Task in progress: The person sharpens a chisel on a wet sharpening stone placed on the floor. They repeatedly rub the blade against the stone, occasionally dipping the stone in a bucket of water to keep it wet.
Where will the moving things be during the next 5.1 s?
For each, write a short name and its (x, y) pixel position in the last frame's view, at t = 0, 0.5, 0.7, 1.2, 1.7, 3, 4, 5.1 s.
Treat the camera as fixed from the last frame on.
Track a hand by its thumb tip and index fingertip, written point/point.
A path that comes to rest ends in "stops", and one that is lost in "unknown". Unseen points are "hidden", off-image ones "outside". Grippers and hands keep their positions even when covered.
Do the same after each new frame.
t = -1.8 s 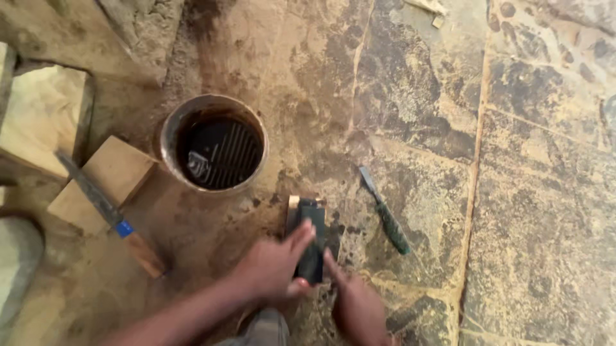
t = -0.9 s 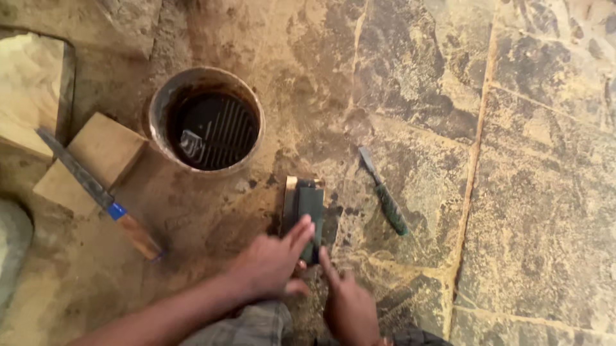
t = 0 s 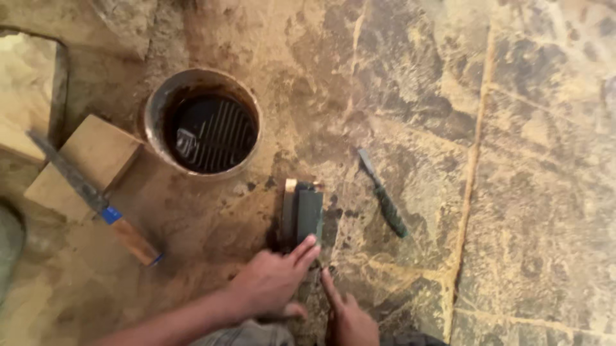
narrow chisel with wooden handle and blue collar: (322, 267) (324, 266) (324, 223) (349, 265) (343, 263) (347, 316) (334, 288) (321, 302)
left hand: (299, 314)/(312, 239) (299, 315)/(310, 239) (310, 264)/(312, 196) (241, 117)/(224, 82) (329, 234)/(315, 199) (321, 210)/(314, 231) (304, 246)/(308, 224) (274, 281)/(309, 250)
right hand: (332, 311)/(320, 260) (335, 318)/(324, 264) (335, 270)/(327, 229) (361, 277)/(345, 241) (357, 273)/(337, 245) (365, 330)/(329, 289) (349, 292)/(326, 264) outside/(338, 315)

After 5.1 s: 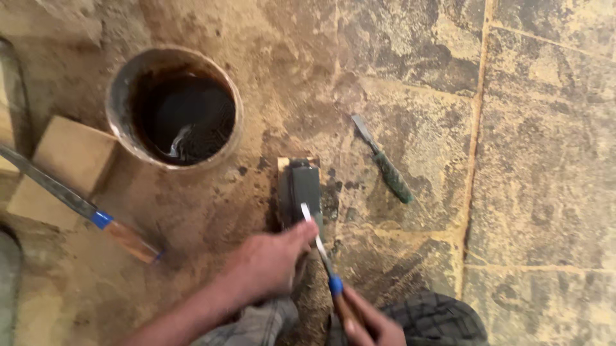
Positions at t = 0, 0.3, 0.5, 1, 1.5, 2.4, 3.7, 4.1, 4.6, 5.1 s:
narrow chisel with wooden handle and blue collar: (331, 275) (325, 230) (328, 266) (327, 274) (330, 282) (329, 255) (330, 231) (333, 260) (331, 248) (332, 251)
left hand: (281, 261)/(312, 226) (304, 243)/(312, 179) (275, 264)/(304, 217) (274, 268)/(306, 222) (270, 269)/(310, 227) (296, 264)/(308, 205) (306, 245)/(315, 180) (296, 264)/(308, 207) (296, 259)/(310, 197) (299, 259)/(313, 203)
right hand: (346, 317)/(349, 284) (341, 282)/(342, 258) (339, 300)/(339, 274) (339, 305)/(338, 281) (338, 305)/(343, 278) (347, 296)/(346, 281) (352, 278)/(349, 257) (349, 294)/(349, 273) (351, 289)/(350, 270) (353, 294)/(354, 273)

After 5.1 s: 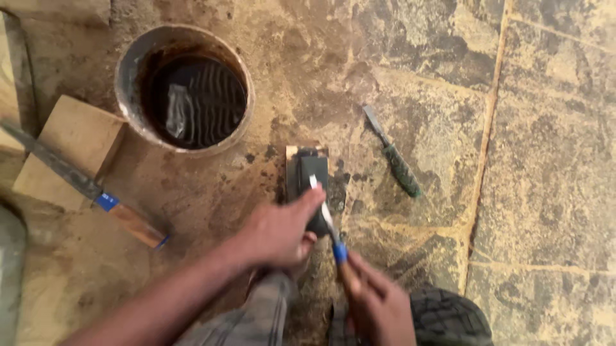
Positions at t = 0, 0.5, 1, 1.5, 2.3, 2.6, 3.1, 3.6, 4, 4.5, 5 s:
narrow chisel with wooden handle and blue collar: (337, 243) (337, 235) (335, 229) (334, 225) (340, 284) (334, 228) (333, 229) (340, 215) (352, 211) (335, 207) (339, 209)
left hand: (304, 249)/(320, 194) (303, 247)/(314, 189) (305, 243)/(317, 178) (309, 237)/(319, 170) (295, 282)/(318, 224) (305, 238)/(313, 179) (305, 239)/(315, 180) (315, 228)/(325, 158) (314, 229)/(321, 164) (311, 237)/(312, 181) (313, 230)/(312, 164)
right hand: (356, 287)/(357, 266) (357, 276)/(353, 256) (358, 273)/(353, 254) (353, 269)/(350, 248) (350, 307)/(350, 277) (356, 270)/(353, 252) (355, 271)/(351, 255) (365, 253)/(358, 230) (371, 242)/(366, 207) (354, 242)/(339, 210) (350, 234)/(334, 200)

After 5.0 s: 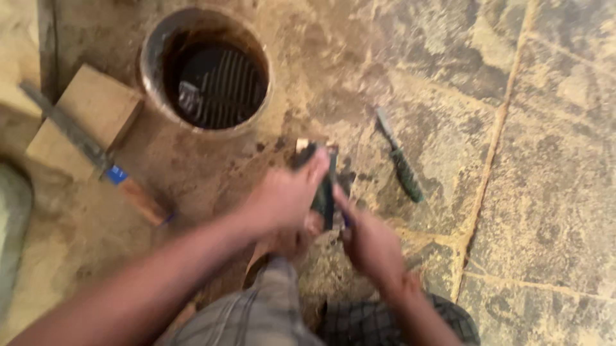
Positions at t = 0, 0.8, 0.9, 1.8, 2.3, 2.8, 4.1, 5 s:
narrow chisel with wooden handle and blue collar: (342, 207) (340, 211) (341, 199) (339, 204) (344, 208) (342, 203) (338, 254) (342, 247)
left hand: (314, 225)/(320, 159) (310, 230)/(319, 164) (336, 212)/(341, 128) (321, 224)/(321, 155) (317, 231)/(320, 161) (322, 226)/(323, 153) (326, 274)/(351, 191) (308, 270)/(331, 196)
right hand: (350, 233)/(337, 197) (342, 232)/(334, 191) (343, 224)/(338, 186) (345, 235)/(340, 195) (352, 239)/(341, 197) (350, 226)/(338, 190) (339, 278)/(331, 231) (344, 264)/(335, 227)

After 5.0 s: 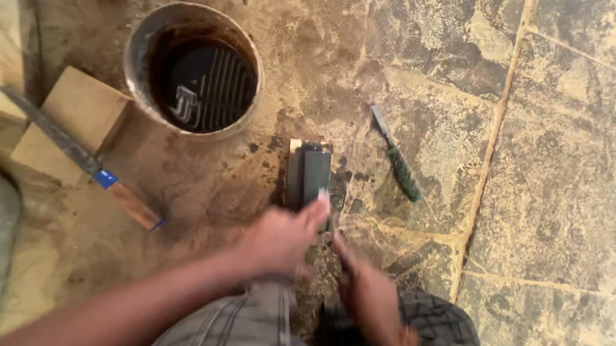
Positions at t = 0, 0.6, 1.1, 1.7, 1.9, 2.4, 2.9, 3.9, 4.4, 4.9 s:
narrow chisel with wooden handle and blue collar: (339, 248) (339, 248) (338, 248) (360, 214) (353, 235) (353, 229) (355, 262) (354, 279) (343, 241) (341, 234)
left hand: (304, 272)/(326, 196) (314, 271)/(330, 192) (305, 278)/(322, 204) (236, 75)/(211, 37) (227, 110)/(217, 105) (348, 260)/(348, 194) (333, 197)/(318, 156) (323, 183)/(317, 192) (316, 222)/(329, 191) (299, 220)/(325, 183)
right hand: (341, 265)/(331, 227) (340, 266)/(329, 226) (344, 274)/(333, 230) (369, 237)/(360, 201) (368, 257)/(346, 222) (377, 252)/(352, 224) (380, 286)/(346, 246) (379, 303)/(343, 261) (362, 259)/(342, 234) (357, 279)/(358, 235)

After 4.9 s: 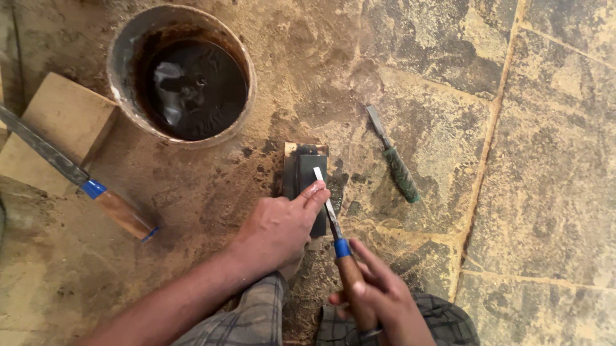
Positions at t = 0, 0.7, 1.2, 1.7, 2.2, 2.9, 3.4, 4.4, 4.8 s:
narrow chisel with wooden handle and blue collar: (339, 238) (339, 225) (334, 231) (335, 234) (334, 230) (334, 278) (334, 288) (335, 291) (337, 248)
left hand: (296, 225)/(321, 187) (308, 230)/(327, 175) (298, 234)/(316, 181) (309, 250)/(322, 179) (307, 250)/(316, 177) (303, 298)/(321, 216) (313, 308)/(337, 218) (305, 285)/(317, 205) (308, 272)/(317, 195)
right hand: (357, 284)/(356, 238) (353, 275)/(354, 255) (345, 283)/(346, 260) (345, 289)/(345, 263) (345, 282)/(344, 257) (343, 303)/(345, 276) (342, 324)/(344, 296) (343, 324)/(343, 296) (351, 301)/(347, 278)

